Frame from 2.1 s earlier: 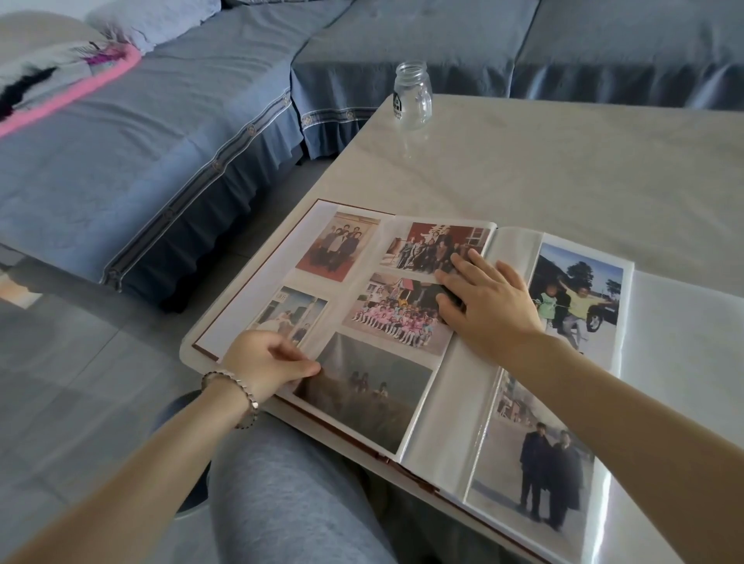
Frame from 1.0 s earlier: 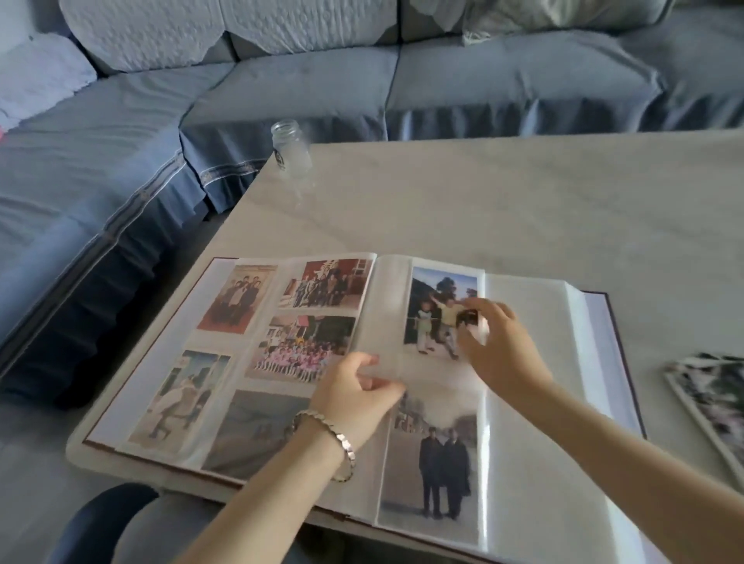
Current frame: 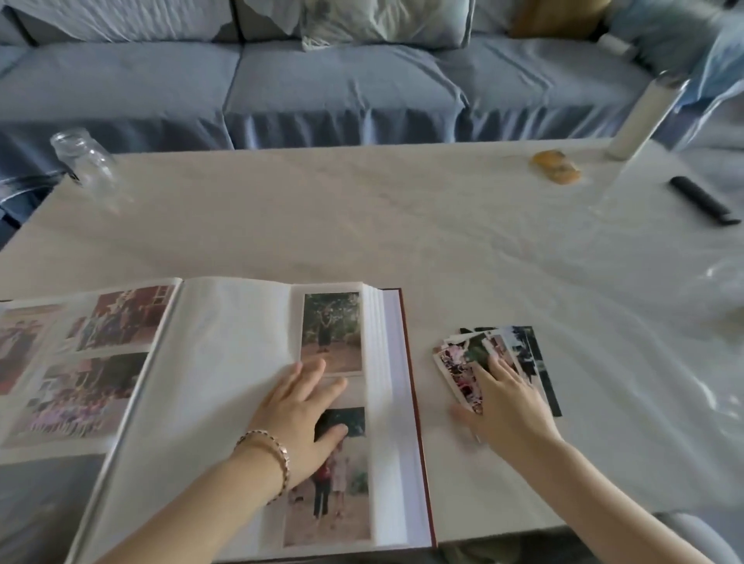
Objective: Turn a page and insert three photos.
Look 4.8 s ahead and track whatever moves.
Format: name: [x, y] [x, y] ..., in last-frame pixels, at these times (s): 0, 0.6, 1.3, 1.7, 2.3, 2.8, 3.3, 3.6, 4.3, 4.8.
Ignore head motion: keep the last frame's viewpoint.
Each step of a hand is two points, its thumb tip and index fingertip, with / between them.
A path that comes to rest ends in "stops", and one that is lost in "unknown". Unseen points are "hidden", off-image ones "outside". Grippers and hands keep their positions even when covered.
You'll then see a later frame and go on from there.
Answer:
group photo with green background: [474, 370] [485, 346] [362, 380] [386, 311] [365, 304] [365, 299] [351, 319] [314, 316] [263, 317] [256, 316]
left hand: [348, 412]/[348, 361] [374, 365]/[372, 366] [298, 337]/[303, 352] [265, 369]/[236, 345] [284, 387]/[261, 353] [281, 384]/[258, 354] [280, 386]/[258, 358] stops
right hand: [444, 394]/[466, 351] [502, 365]/[499, 363] [395, 385]/[394, 398] [402, 326]/[404, 333] [382, 304]/[395, 324] [383, 299]/[393, 322] [371, 327]/[376, 337] [335, 318]/[344, 328] [314, 313]/[304, 320] [297, 313]/[297, 315]

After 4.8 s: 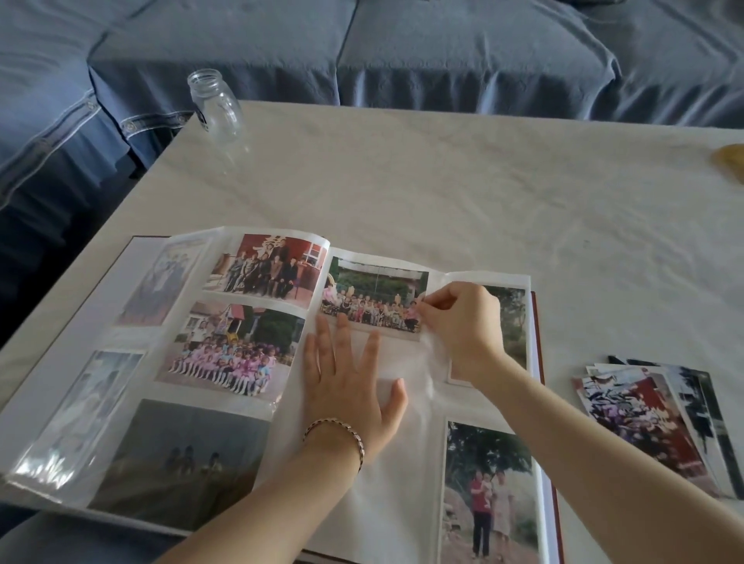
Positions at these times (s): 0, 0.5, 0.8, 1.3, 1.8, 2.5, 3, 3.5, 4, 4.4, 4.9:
group photo with red wall: [642, 421] [642, 421] [646, 429] [685, 424] [567, 438] [538, 386] [470, 424] [403, 396] [370, 391] [361, 390] [356, 386]
left hand: [392, 380]/[365, 347] [394, 379]/[392, 317] [400, 380]/[394, 325] [402, 377]/[392, 338] [462, 378]/[451, 354] [362, 428]/[316, 320] [363, 431]/[310, 322] [347, 441]/[321, 332] [352, 458]/[298, 314] [349, 439]/[294, 314] [348, 439]/[296, 313]
right hand: [418, 302]/[421, 306] [475, 319]/[467, 305] [593, 414]/[627, 374] [666, 445]/[672, 466] [522, 479]/[518, 395] [563, 392]/[566, 425] [502, 419]/[500, 429] [437, 378]/[435, 388] [426, 388]/[418, 385] [407, 379]/[417, 394] [419, 385]/[417, 394]

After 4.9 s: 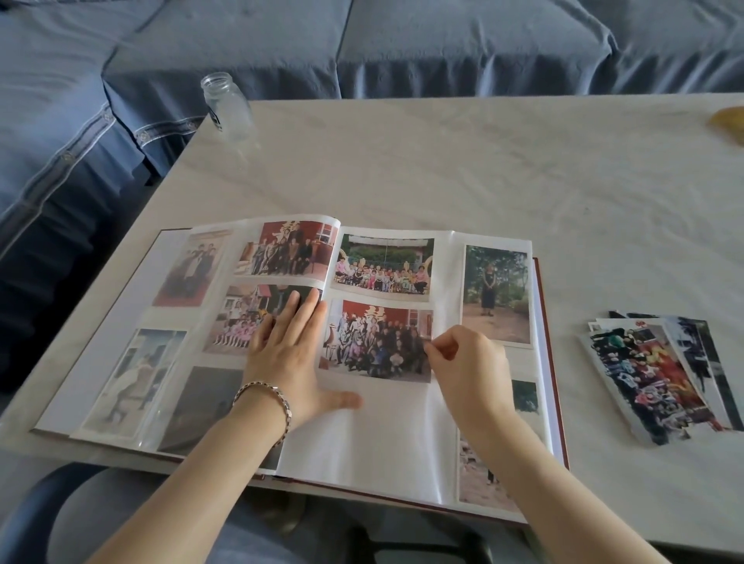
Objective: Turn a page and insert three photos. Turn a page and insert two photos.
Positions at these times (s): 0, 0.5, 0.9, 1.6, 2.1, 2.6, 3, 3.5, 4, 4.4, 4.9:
group photo with red and gold backdrop: [645, 381] [645, 381] [645, 381] [660, 359] [547, 372] [505, 384] [514, 396] [487, 466] [431, 449] [430, 448] [385, 443]
left hand: [372, 391]/[318, 284] [372, 392]/[319, 285] [378, 394]/[346, 303] [433, 359]/[422, 319] [493, 352]/[491, 342] [402, 345]/[409, 318] [338, 334]/[348, 305] [341, 337]/[346, 313] stops
right hand: [433, 343]/[431, 351] [439, 325]/[437, 302] [449, 350]/[444, 313] [662, 385]/[655, 404] [545, 410]/[526, 365] [539, 386]/[537, 371] [550, 410]/[543, 383] [506, 447]/[516, 458] [457, 413]/[464, 419] [488, 418]/[482, 419] [446, 432]/[442, 425]

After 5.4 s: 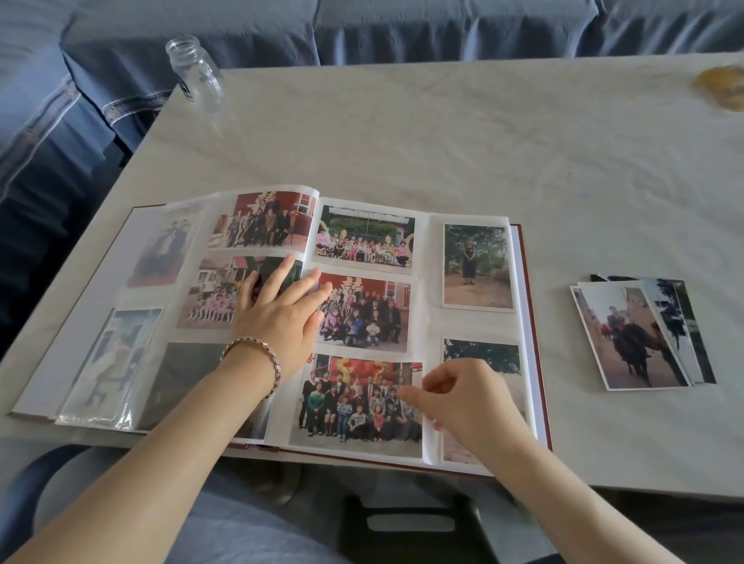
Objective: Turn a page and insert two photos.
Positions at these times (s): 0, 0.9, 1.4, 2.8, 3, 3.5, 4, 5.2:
group photo with red and gold backdrop: [358, 405] [354, 403] [355, 404] [297, 365] stops
album page with two garden portraits: [480, 326] [480, 326] [480, 326] [478, 320] [451, 319] [388, 320] [391, 316] [365, 248]
album page with photos of children and two men: hidden hidden hidden hidden [488, 328] [488, 328] [486, 326] [394, 315]
left hand: [318, 307]/[330, 284] [318, 307]/[330, 285] [319, 306]/[331, 281] [474, 330]/[454, 305] [467, 303]/[457, 317] [375, 311]/[361, 243] [392, 297]/[408, 268] [362, 283]/[365, 304]
right hand: [395, 383]/[414, 391] [399, 377]/[415, 373] [407, 379]/[411, 384] [494, 319]/[487, 301] [458, 348]/[446, 310] [500, 336]/[508, 303] [509, 326]/[521, 300] [498, 326]/[521, 290]

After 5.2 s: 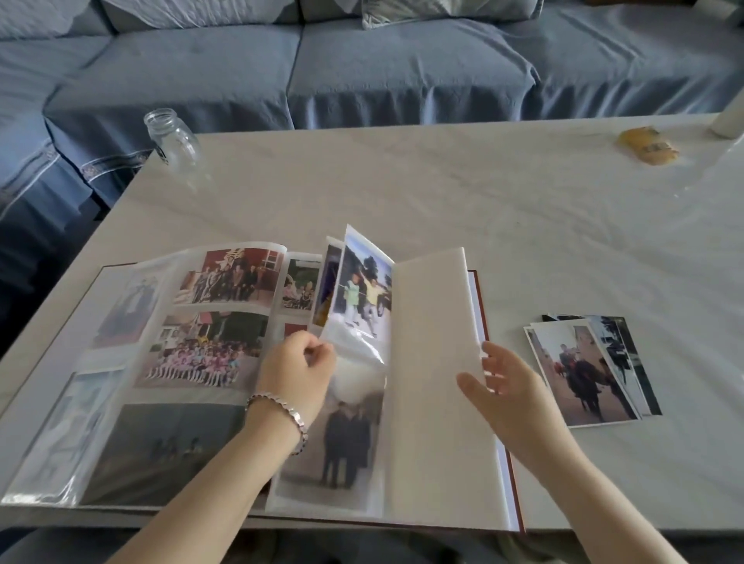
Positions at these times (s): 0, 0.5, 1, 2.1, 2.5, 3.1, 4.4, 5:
photo of riders on a dark horse: [581, 372] [572, 361] [575, 332] [367, 283] [374, 293] [396, 308] [382, 318] [347, 324]
left hand: [325, 336]/[327, 357] [351, 378]/[427, 354] [346, 397]/[366, 378] [339, 267]/[330, 264] [349, 265]/[338, 269] [372, 314]/[370, 307] [350, 294]/[351, 279] [319, 298]/[321, 282]
right hand: [455, 372]/[476, 335] [528, 387]/[568, 344] [598, 365]/[582, 339] [444, 375]/[449, 340] [444, 370]/[451, 345] [444, 383]/[433, 364] [438, 324]/[410, 300] [423, 323]/[407, 317]

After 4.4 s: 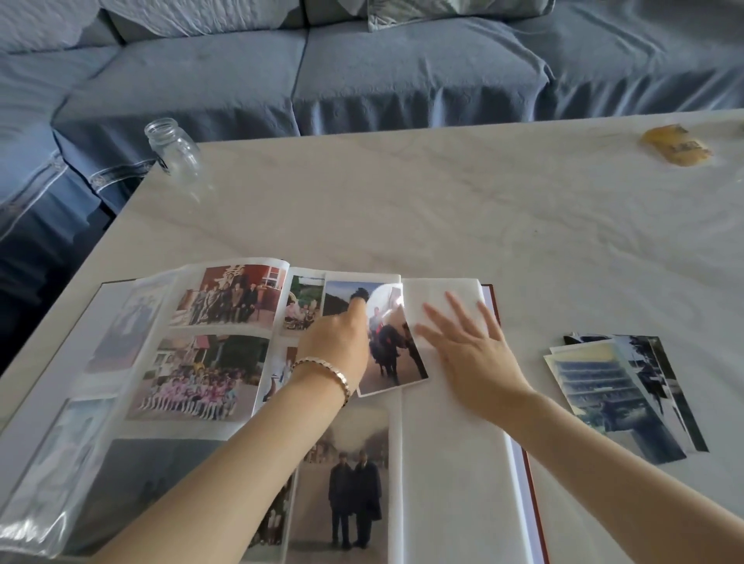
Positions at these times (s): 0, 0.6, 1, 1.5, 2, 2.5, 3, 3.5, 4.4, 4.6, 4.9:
photo of riders on a dark horse: [389, 340] [351, 346] [378, 326] [394, 329] [409, 328] [429, 329] [449, 331] stops
bluish photo with yellowed edge: [613, 400] [613, 400] [613, 400] [613, 400] [613, 400] [613, 400] [613, 400] [613, 400] [611, 388] [607, 374] [593, 380]
left hand: [354, 313]/[355, 297] [321, 318]/[324, 300] [351, 284]/[345, 287] [369, 290]/[363, 306] [377, 304]/[374, 321] [404, 308]/[397, 312] [403, 331]/[418, 325] [428, 336]/[404, 313] [397, 380]/[418, 355] [372, 417]/[407, 407] [415, 409]/[418, 399]
right hand: [450, 344]/[419, 317] [433, 343]/[416, 336] [436, 330]/[427, 327] [436, 325]/[430, 330] [460, 355]/[464, 321] [478, 380]/[480, 343] [480, 382]/[480, 342] [480, 382]/[480, 343] [587, 406]/[592, 406] [626, 402]/[619, 414] [611, 399]/[601, 393]

